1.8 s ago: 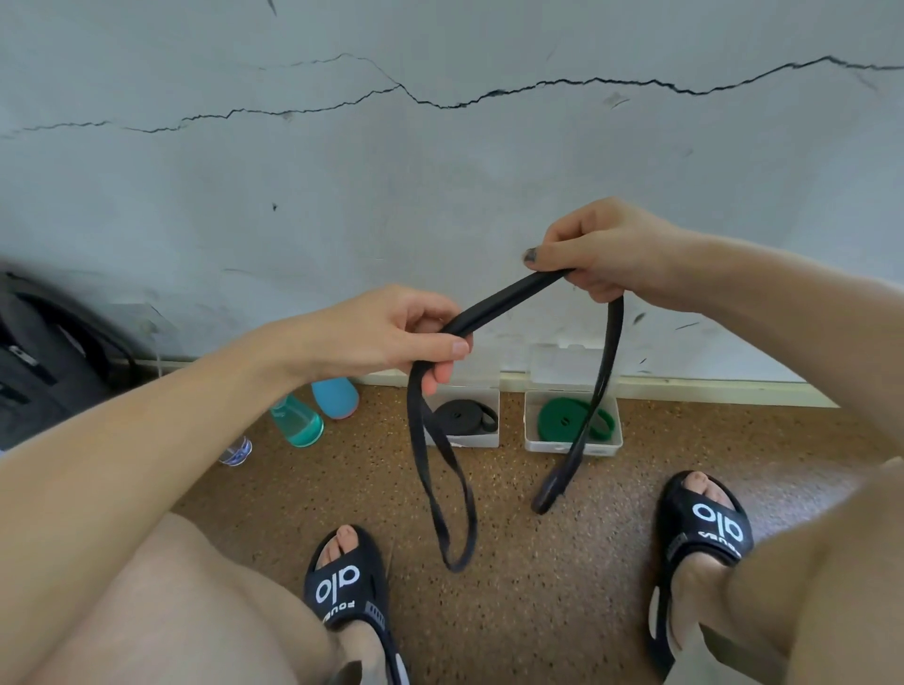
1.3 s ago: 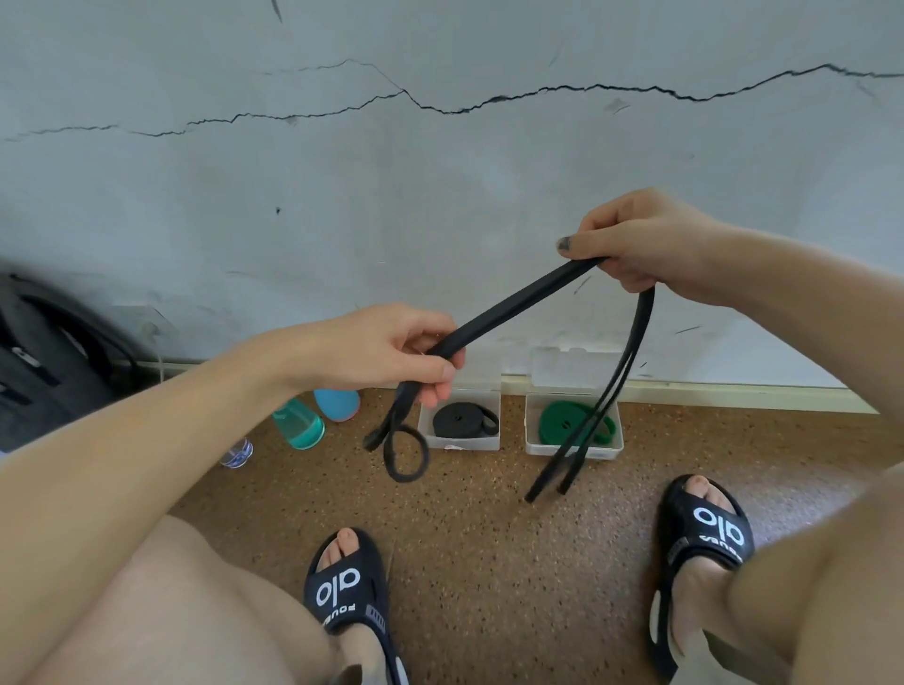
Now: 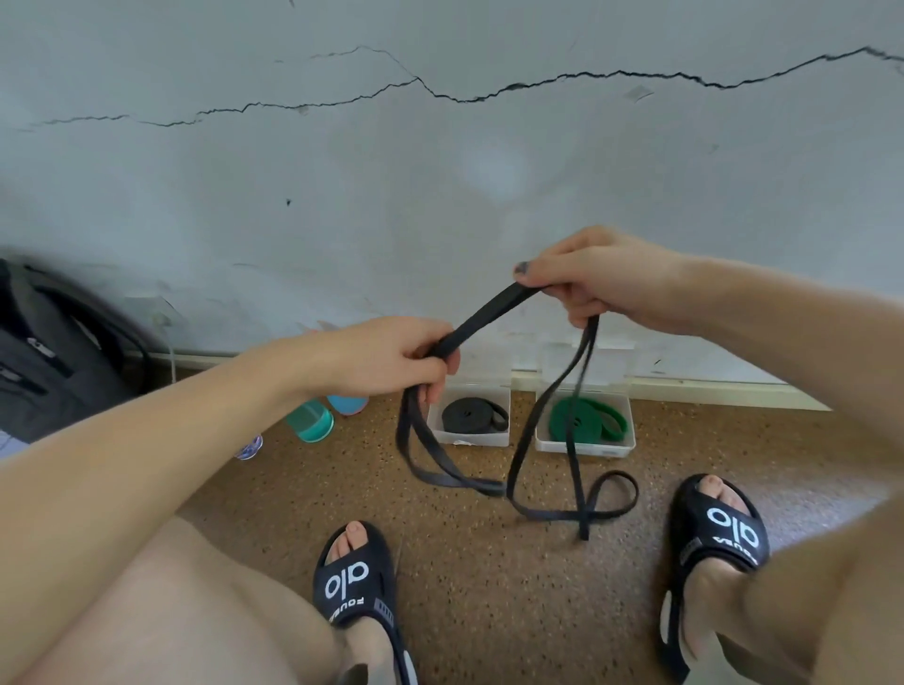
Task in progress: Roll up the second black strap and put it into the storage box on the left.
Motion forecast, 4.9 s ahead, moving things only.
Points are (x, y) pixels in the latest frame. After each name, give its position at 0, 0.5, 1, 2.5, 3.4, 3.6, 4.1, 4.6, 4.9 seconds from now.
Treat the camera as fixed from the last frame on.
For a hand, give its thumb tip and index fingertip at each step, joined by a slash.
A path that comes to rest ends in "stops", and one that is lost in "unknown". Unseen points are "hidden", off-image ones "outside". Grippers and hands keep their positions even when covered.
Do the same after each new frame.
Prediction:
long black strap: (506, 301) (534, 321) (539, 399) (598, 393) (561, 399) (575, 395) (600, 380) (600, 376) (605, 384)
left hand: (445, 374)/(452, 375) (453, 335)/(455, 317) (466, 328)/(460, 320) (468, 357)/(474, 354) (468, 351)/(464, 337) (471, 351)/(462, 338) (466, 341)/(465, 335) (468, 331)/(475, 347) (470, 338)/(469, 350)
right hand: (513, 273)/(567, 290) (554, 303)/(548, 329) (484, 330)/(503, 343) (499, 341)/(489, 335) (503, 344)/(503, 343) (482, 345)/(499, 368) (517, 306)/(532, 329) (526, 298)/(545, 321) (540, 324)/(527, 346)

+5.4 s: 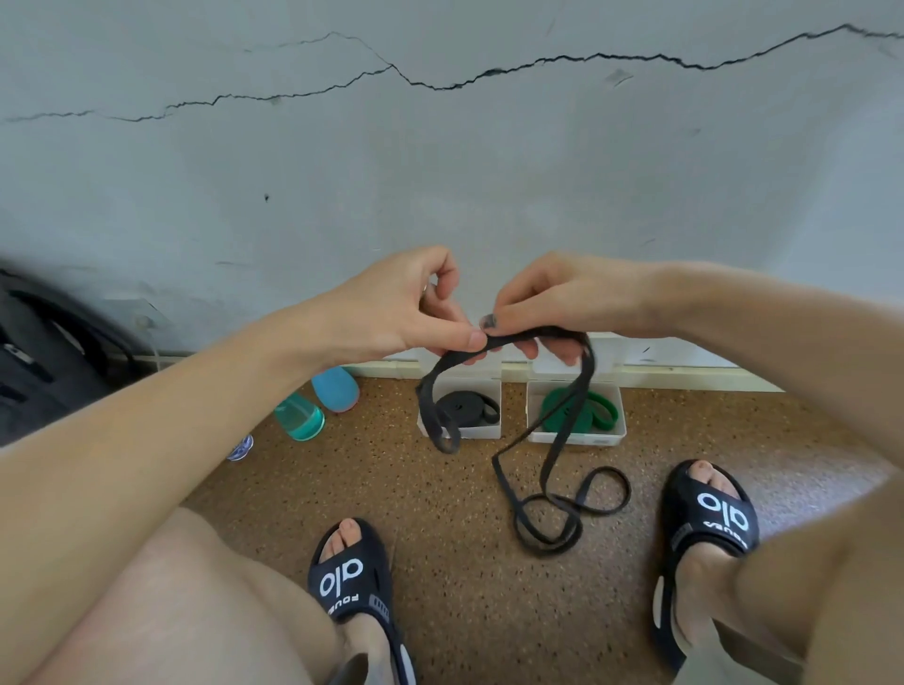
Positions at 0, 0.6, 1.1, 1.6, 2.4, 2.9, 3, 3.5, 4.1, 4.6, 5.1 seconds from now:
long black strap: (578, 400) (602, 384) (585, 390) (590, 388) (570, 397) (581, 386) (594, 391) (617, 387) (618, 387) (500, 416) (458, 426)
left hand: (478, 339)/(446, 300) (463, 354)/(457, 345) (496, 331)/(470, 338) (461, 327)/(461, 328) (473, 329)/(475, 331) (464, 356)/(444, 363) (450, 368)/(426, 377) (415, 349)/(405, 327) (385, 305)/(406, 320) (422, 288)/(411, 262) (465, 305)/(449, 258)
right hand: (482, 326)/(517, 353) (522, 280)/(552, 303) (506, 281)/(531, 305) (520, 278)/(536, 303) (484, 324)/(497, 344) (501, 300)/(514, 323) (514, 287)/(526, 309) (559, 269)/(568, 290) (554, 281)/(563, 303) (503, 332)/(504, 333) (430, 277)/(451, 289)

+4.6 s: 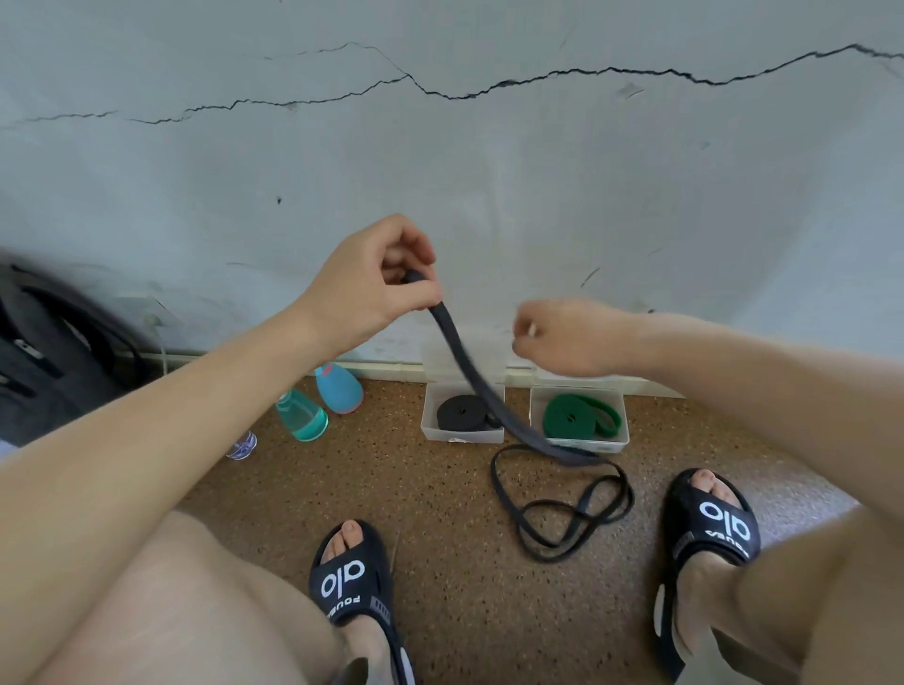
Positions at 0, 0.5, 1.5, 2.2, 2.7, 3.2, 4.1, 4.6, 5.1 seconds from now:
long black strap: (508, 421) (467, 430) (461, 424) (471, 429) (478, 414) (477, 425) (467, 410) (484, 410) (464, 400)
left hand: (434, 292)/(423, 267) (476, 310)/(462, 264) (467, 293)/(468, 282) (467, 264)/(461, 260) (474, 262)/(463, 256) (473, 252)/(454, 256) (471, 279)/(440, 276) (469, 258)/(466, 240) (469, 268)/(460, 265)
right hand: (512, 338)/(512, 338) (443, 282)/(463, 294) (471, 275)/(469, 264) (476, 255)/(463, 258) (463, 260)/(456, 266) (466, 255)/(455, 265) (464, 294)/(477, 291) (466, 240)/(454, 248) (442, 266)/(455, 284)

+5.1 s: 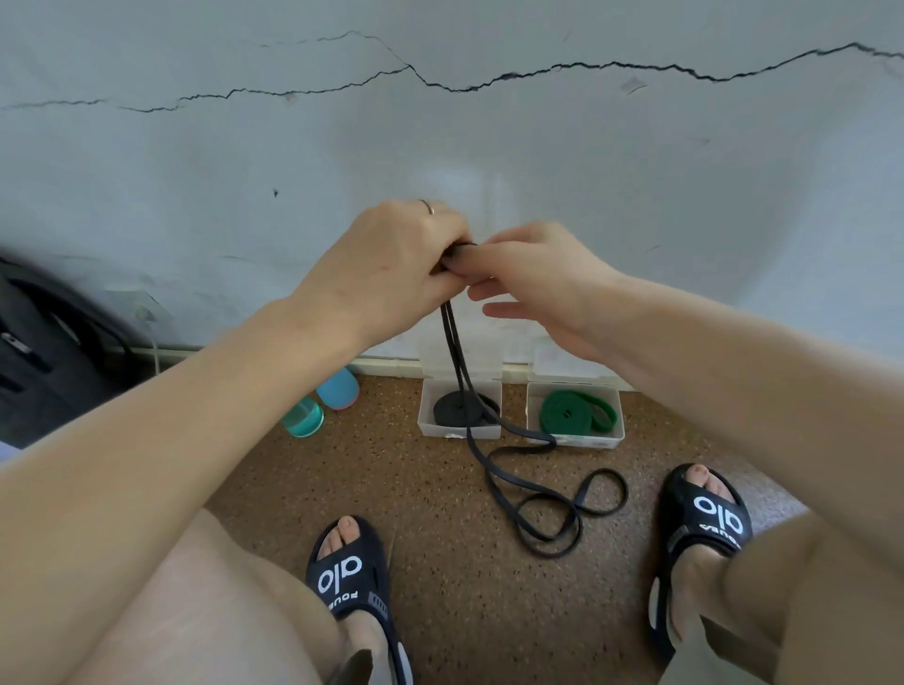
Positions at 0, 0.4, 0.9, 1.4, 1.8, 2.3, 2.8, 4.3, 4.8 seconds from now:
long black strap: (466, 395) (479, 408) (463, 393) (463, 397) (477, 395) (513, 369) (551, 364) (578, 375) (544, 371)
left hand: (473, 263)/(463, 260) (468, 250)/(450, 251) (476, 276)/(452, 271) (479, 264)/(449, 266) (469, 264)/(460, 261) (480, 262)/(475, 263) (455, 265)/(460, 256) (447, 323)/(425, 334) (445, 235)/(453, 261)
right hand: (446, 261)/(458, 279) (458, 238)/(451, 260) (455, 260)/(460, 269) (451, 259)/(457, 274) (466, 252)/(444, 263) (460, 206)/(430, 307) (457, 237)/(455, 305) (470, 294)/(459, 295) (446, 272)/(466, 254)

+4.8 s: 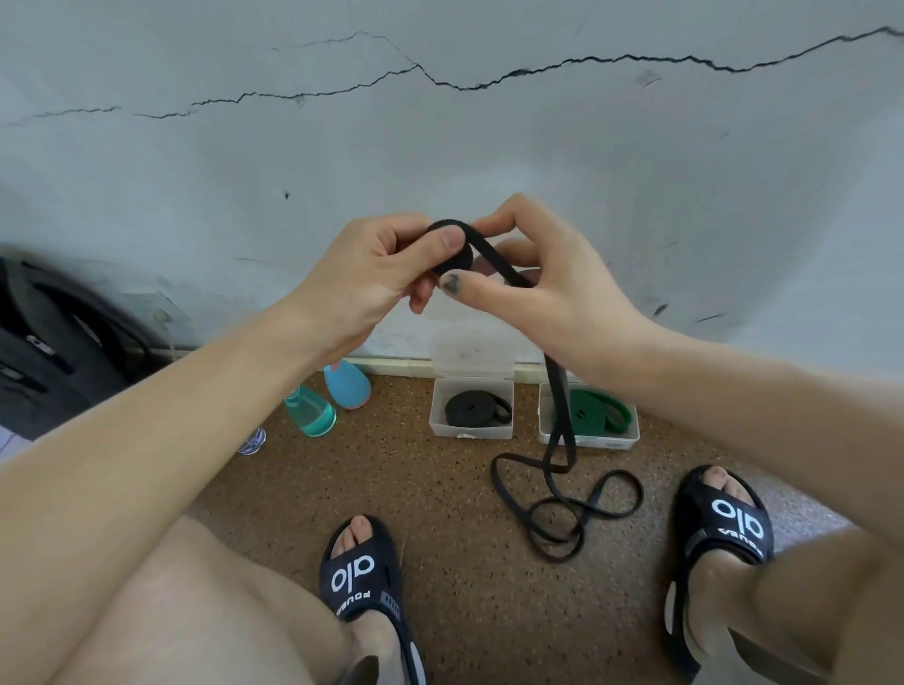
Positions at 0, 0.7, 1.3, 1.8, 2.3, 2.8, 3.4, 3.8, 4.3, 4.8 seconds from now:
long black strap: (555, 374) (564, 383) (568, 368) (566, 368) (449, 291) (469, 323) (475, 290) (460, 291) (460, 302) (461, 323)
left hand: (453, 236)/(462, 262) (461, 272)/(464, 308) (455, 229)/(470, 267) (448, 238)/(465, 269) (455, 260)/(459, 287) (479, 292)/(483, 313) (468, 266)/(474, 287) (456, 254)/(462, 281) (467, 266)/(470, 292) (483, 284)/(483, 304)
right hand: (454, 274)/(474, 256) (475, 311)/(460, 284) (487, 269)/(493, 247) (480, 278)/(485, 245) (485, 293)/(475, 244) (489, 320)/(474, 299) (494, 280)/(489, 267) (485, 291)/(476, 247) (485, 302)/(467, 255) (478, 321)/(457, 288)

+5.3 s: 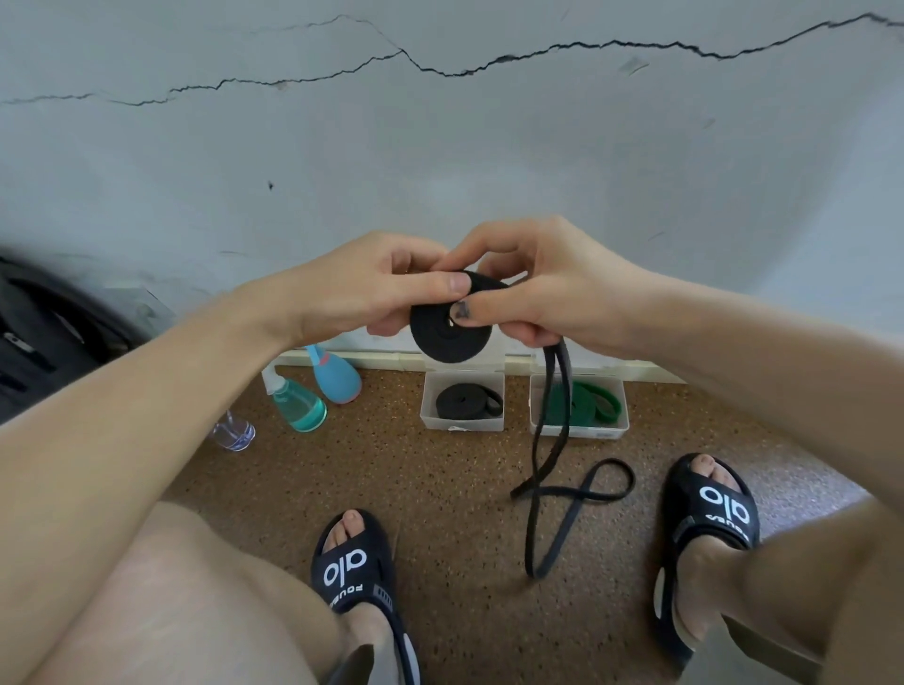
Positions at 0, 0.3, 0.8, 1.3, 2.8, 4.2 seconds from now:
long black strap: (449, 323) (436, 301) (448, 305) (441, 280) (431, 321) (437, 328)
left hand: (469, 279)/(463, 301) (448, 262)/(436, 290) (453, 264)/(451, 290) (438, 241)/(437, 271) (457, 274)/(466, 302) (477, 278)/(446, 315)
right hand: (466, 312)/(448, 285) (482, 274)/(469, 249) (468, 299)/(461, 272) (484, 264)/(482, 248) (471, 299)/(448, 276) (472, 312)/(474, 289)

